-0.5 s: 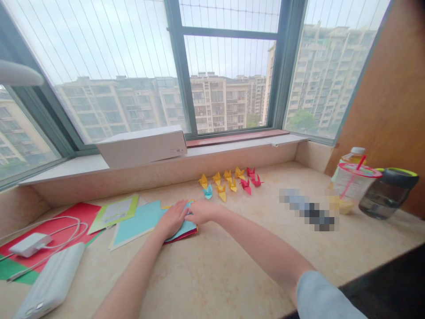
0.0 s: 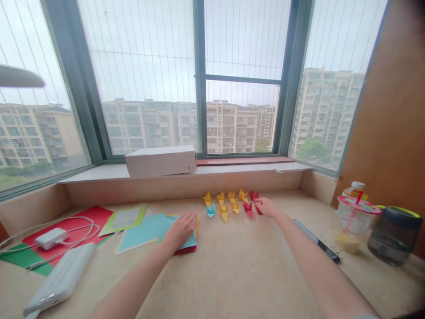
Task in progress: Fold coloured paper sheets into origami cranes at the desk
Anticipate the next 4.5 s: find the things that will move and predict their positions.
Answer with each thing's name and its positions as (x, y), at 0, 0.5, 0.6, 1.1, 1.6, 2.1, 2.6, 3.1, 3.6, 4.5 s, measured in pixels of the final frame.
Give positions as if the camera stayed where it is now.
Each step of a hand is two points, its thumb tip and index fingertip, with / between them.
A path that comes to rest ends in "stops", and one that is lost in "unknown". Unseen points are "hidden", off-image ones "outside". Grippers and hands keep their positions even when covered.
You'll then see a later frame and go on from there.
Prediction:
red origami crane: (259, 209) (256, 208) (251, 201) (210, 252) (211, 247) (210, 247) (212, 248) (214, 249) (214, 252) (220, 235)
left hand: (191, 227)/(199, 224) (198, 235)/(204, 232) (202, 236)/(206, 229) (212, 251)/(213, 251) (206, 243)/(211, 246) (208, 250)/(212, 249) (211, 251)/(215, 249) (208, 252)/(216, 252) (211, 251)/(215, 258) (208, 252)/(209, 242)
right hand: (252, 203)/(253, 200) (256, 202)/(254, 202) (253, 198)/(247, 195) (213, 246)/(209, 240) (214, 242)/(216, 243) (212, 249)/(210, 248) (217, 248)/(210, 241) (215, 254)/(211, 247) (215, 249)/(214, 238) (222, 234)/(222, 239)

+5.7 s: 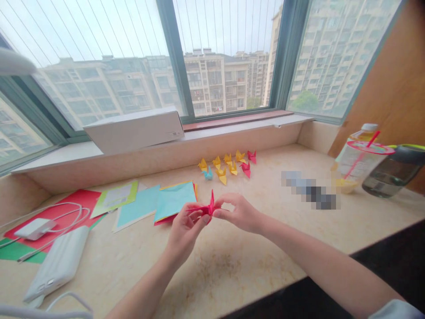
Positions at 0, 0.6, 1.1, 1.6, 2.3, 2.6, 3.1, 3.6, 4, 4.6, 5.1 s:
red origami crane: (211, 208) (209, 211) (208, 212) (207, 214) (207, 208) (210, 211) (212, 209) (207, 211) (211, 214) (208, 211) (213, 217)
left hand: (209, 215)/(204, 210) (208, 214)/(200, 206) (205, 213)/(199, 207) (205, 214)/(203, 211) (204, 211)/(199, 208) (210, 216)/(206, 210) (208, 215)/(205, 213) (207, 213)/(207, 211) (208, 216)/(208, 218) (202, 216)/(203, 216) (210, 220)/(213, 220)

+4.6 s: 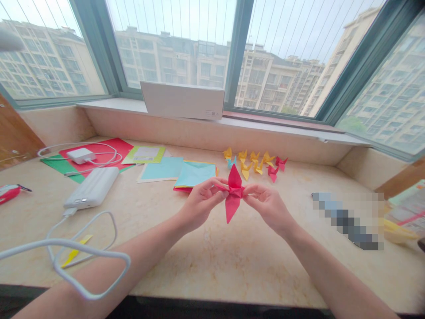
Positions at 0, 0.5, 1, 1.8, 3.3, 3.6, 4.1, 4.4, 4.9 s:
left hand: (229, 194)/(230, 194) (232, 201)/(235, 203) (229, 188)/(222, 186) (235, 201)/(233, 193) (233, 199)/(231, 199) (233, 198)/(232, 201) (234, 201)/(234, 204) (232, 194)/(228, 196) (236, 201)/(225, 189)
right hand: (242, 195)/(242, 196) (240, 195)/(236, 198) (247, 190)/(242, 190) (251, 190)/(246, 194) (238, 195)/(238, 191) (238, 198)/(240, 195) (244, 192)/(236, 189) (241, 194)/(239, 186) (233, 203)/(233, 201)

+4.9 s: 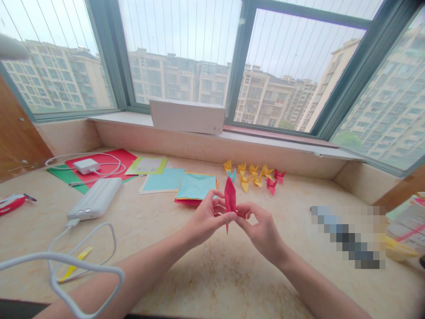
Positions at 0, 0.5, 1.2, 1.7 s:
left hand: (237, 214)/(226, 201) (233, 207)/(229, 203) (233, 208)/(232, 212) (230, 206)/(228, 209)
right hand: (234, 216)/(234, 214) (242, 208)/(236, 209) (235, 213)/(235, 207) (237, 214)/(234, 209)

